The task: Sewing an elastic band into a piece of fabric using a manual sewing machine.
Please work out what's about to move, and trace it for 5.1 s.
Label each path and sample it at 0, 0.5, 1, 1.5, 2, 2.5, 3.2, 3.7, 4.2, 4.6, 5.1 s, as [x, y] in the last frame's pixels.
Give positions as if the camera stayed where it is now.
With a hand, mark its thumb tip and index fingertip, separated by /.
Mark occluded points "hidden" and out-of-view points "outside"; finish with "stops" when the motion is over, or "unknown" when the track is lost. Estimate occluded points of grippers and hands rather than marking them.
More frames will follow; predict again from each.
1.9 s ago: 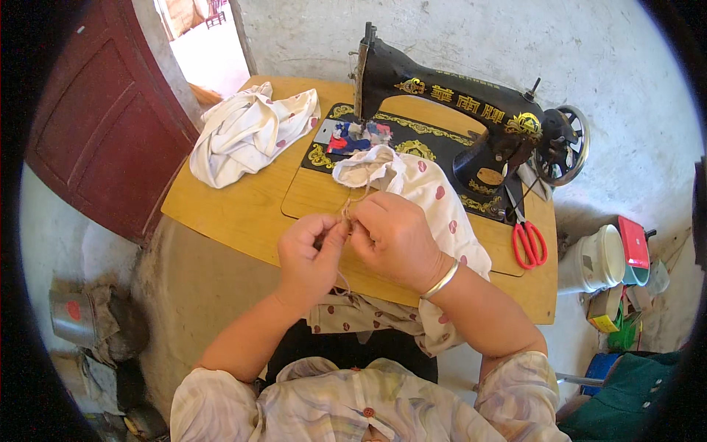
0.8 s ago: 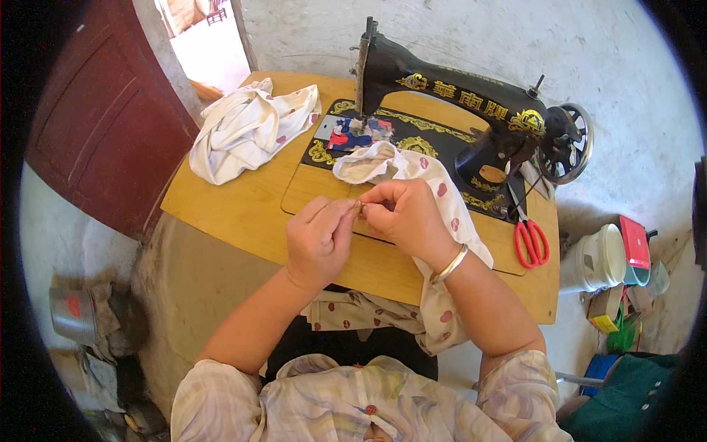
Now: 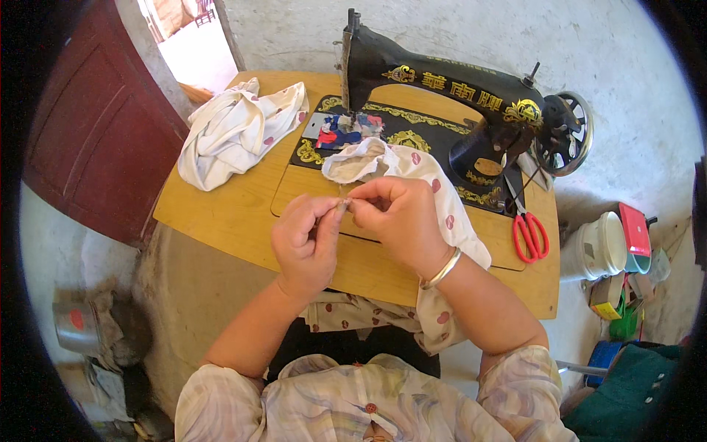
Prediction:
thin pinkish elastic band: [346, 204] [337, 207] [338, 208] [337, 214] [338, 211] [349, 227] [362, 204] [319, 227] [293, 206] [294, 221] [307, 223]
left hand: [339, 206]/[336, 204] [326, 207]/[336, 210] [328, 207]/[335, 205] [333, 212]/[338, 213] [320, 217]/[320, 224] [337, 226]/[336, 235] [354, 212]/[357, 213] [207, 186]/[219, 211] [165, 199]/[167, 214] [199, 187]/[205, 197] [190, 210]/[201, 222]
right hand: [356, 206]/[356, 200] [362, 203]/[368, 198] [359, 209]/[358, 200] [353, 215]/[352, 206] [370, 207]/[366, 196] [370, 234]/[371, 230] [381, 188]/[371, 190] [418, 162]/[403, 155] [432, 155]/[427, 141] [397, 189]/[390, 180] [443, 135]/[440, 146]

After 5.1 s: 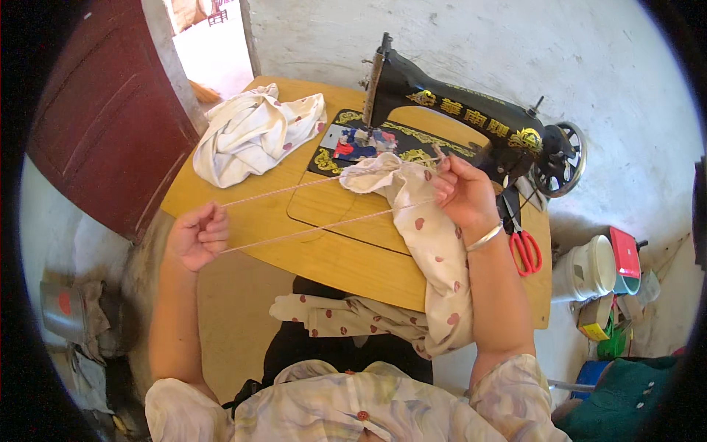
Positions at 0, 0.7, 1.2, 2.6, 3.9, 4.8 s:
thin pinkish elastic band: [326, 227] [372, 236] [361, 194] [340, 230] [350, 209] [372, 253]
left hand: [207, 204]/[217, 217] [351, 254]/[358, 241] [311, 186]/[305, 208] [245, 197]/[245, 214] [289, 222]/[288, 228] [373, 236]/[369, 244]
right hand: [453, 156]/[451, 166] [395, 204]/[388, 222] [433, 187]/[425, 192] [441, 173]/[436, 185] [440, 194]/[433, 195] [383, 249]/[370, 243]

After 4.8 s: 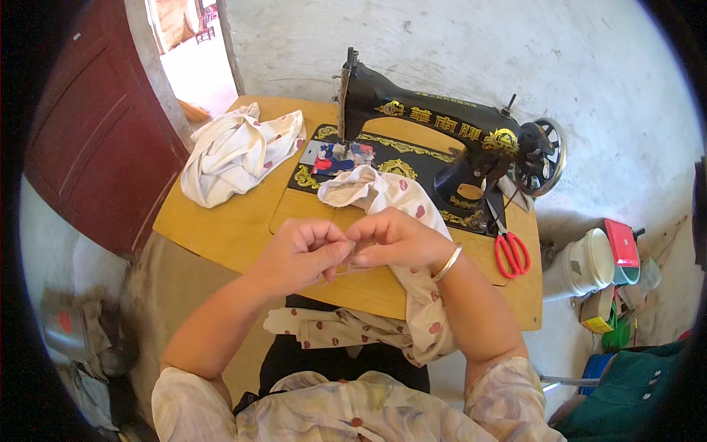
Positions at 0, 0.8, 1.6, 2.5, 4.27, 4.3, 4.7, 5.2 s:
thin pinkish elastic band: [348, 265] [347, 238] [335, 221] [320, 223] [320, 234] [321, 234] [326, 235] [322, 224]
left hand: [348, 248]/[345, 256] [316, 246]/[311, 245] [232, 205]/[238, 215] [207, 219]/[212, 221] [275, 217]/[285, 218] [275, 216]/[285, 217] [268, 211]/[279, 212] [222, 214]/[227, 213]
right hand: [358, 261]/[346, 255] [399, 226]/[395, 211] [440, 174]/[433, 166] [440, 184]/[433, 165] [397, 201]/[388, 189] [397, 200]/[389, 189] [388, 213]/[393, 218] [428, 164]/[429, 175]

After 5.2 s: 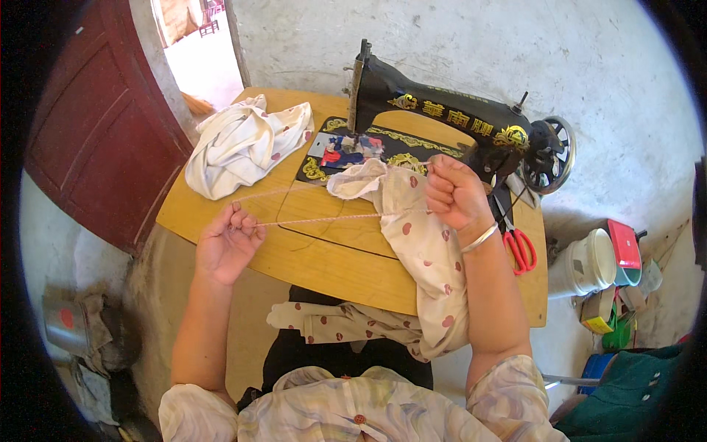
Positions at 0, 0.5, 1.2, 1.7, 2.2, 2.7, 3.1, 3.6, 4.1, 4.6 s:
thin pinkish elastic band: [331, 218] [345, 264] [374, 318] [386, 331] [380, 345] [381, 353] [374, 388] [387, 379] [379, 389] [389, 383]
left hand: [227, 207]/[233, 205] [329, 257]/[338, 247] [358, 305]/[364, 294] [385, 360]/[406, 308] [367, 344]/[368, 352] [376, 361]/[371, 365] [363, 388]/[359, 395] [374, 381]/[367, 386] [365, 389]/[361, 392] [376, 385]/[369, 391]
right hand: [439, 159]/[440, 170] [391, 196]/[387, 189] [380, 334]/[386, 320] [385, 351]/[400, 337] [400, 342]/[404, 355] [389, 346]/[395, 358] [386, 394]/[404, 393] [394, 394]/[398, 389] [393, 390]/[399, 392] [408, 392]/[413, 390]

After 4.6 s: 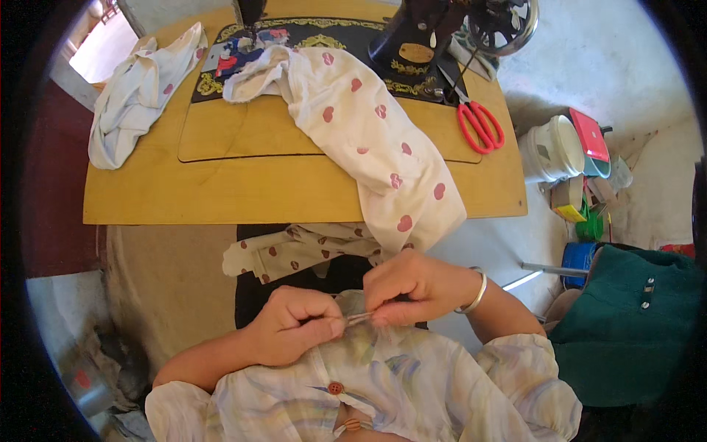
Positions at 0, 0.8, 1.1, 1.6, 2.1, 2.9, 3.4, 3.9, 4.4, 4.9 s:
thin pinkish elastic band: [357, 318] [277, 194] [256, 149] [212, 71] [212, 71] hidden hidden hidden hidden hidden
cream heart-print garment: [382, 152] [382, 152] [382, 152] [382, 152] [352, 127] [311, 72] [346, 137] [248, 82] stops
left hand: [340, 325]/[335, 334] [140, 200]/[151, 210] [132, 176]/[137, 183] [185, 83]/[187, 70] [272, 290]/[271, 273] [230, 305]/[233, 299] [132, 319]/[138, 312] unknown
right hand: [381, 327]/[388, 321] [461, 176]/[445, 169] [470, 138]/[462, 120] [355, 73]/[361, 49] [357, 146]/[348, 110] [338, 99]/[340, 50] [373, 118]/[372, 75] [240, 133]/[258, 139] [59, 139]/[64, 137] [70, 96]/[75, 97]

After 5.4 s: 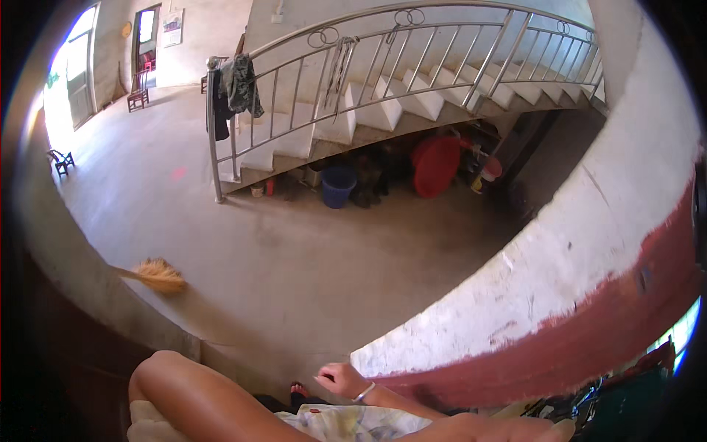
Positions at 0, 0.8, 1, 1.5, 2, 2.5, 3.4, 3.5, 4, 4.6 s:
left hand: [553, 432]/outside [306, 106]/[308, 112] [314, 103]/[312, 114] [310, 98]/[309, 102] [307, 90]/[306, 92] [315, 90]/[314, 91] [319, 90]/[319, 91] [321, 87]/[320, 89] [324, 88]/[323, 90] [329, 70]/[326, 67]
right hand: [318, 377]/[326, 378] [358, 176]/[358, 177] [382, 147]/[381, 148] [347, 66]/[346, 67] [356, 47]/[360, 47] [360, 45]/[361, 45] [364, 45]/[365, 47] [365, 46]/[366, 48] [372, 47]/[369, 49] [362, 58]/[361, 60]

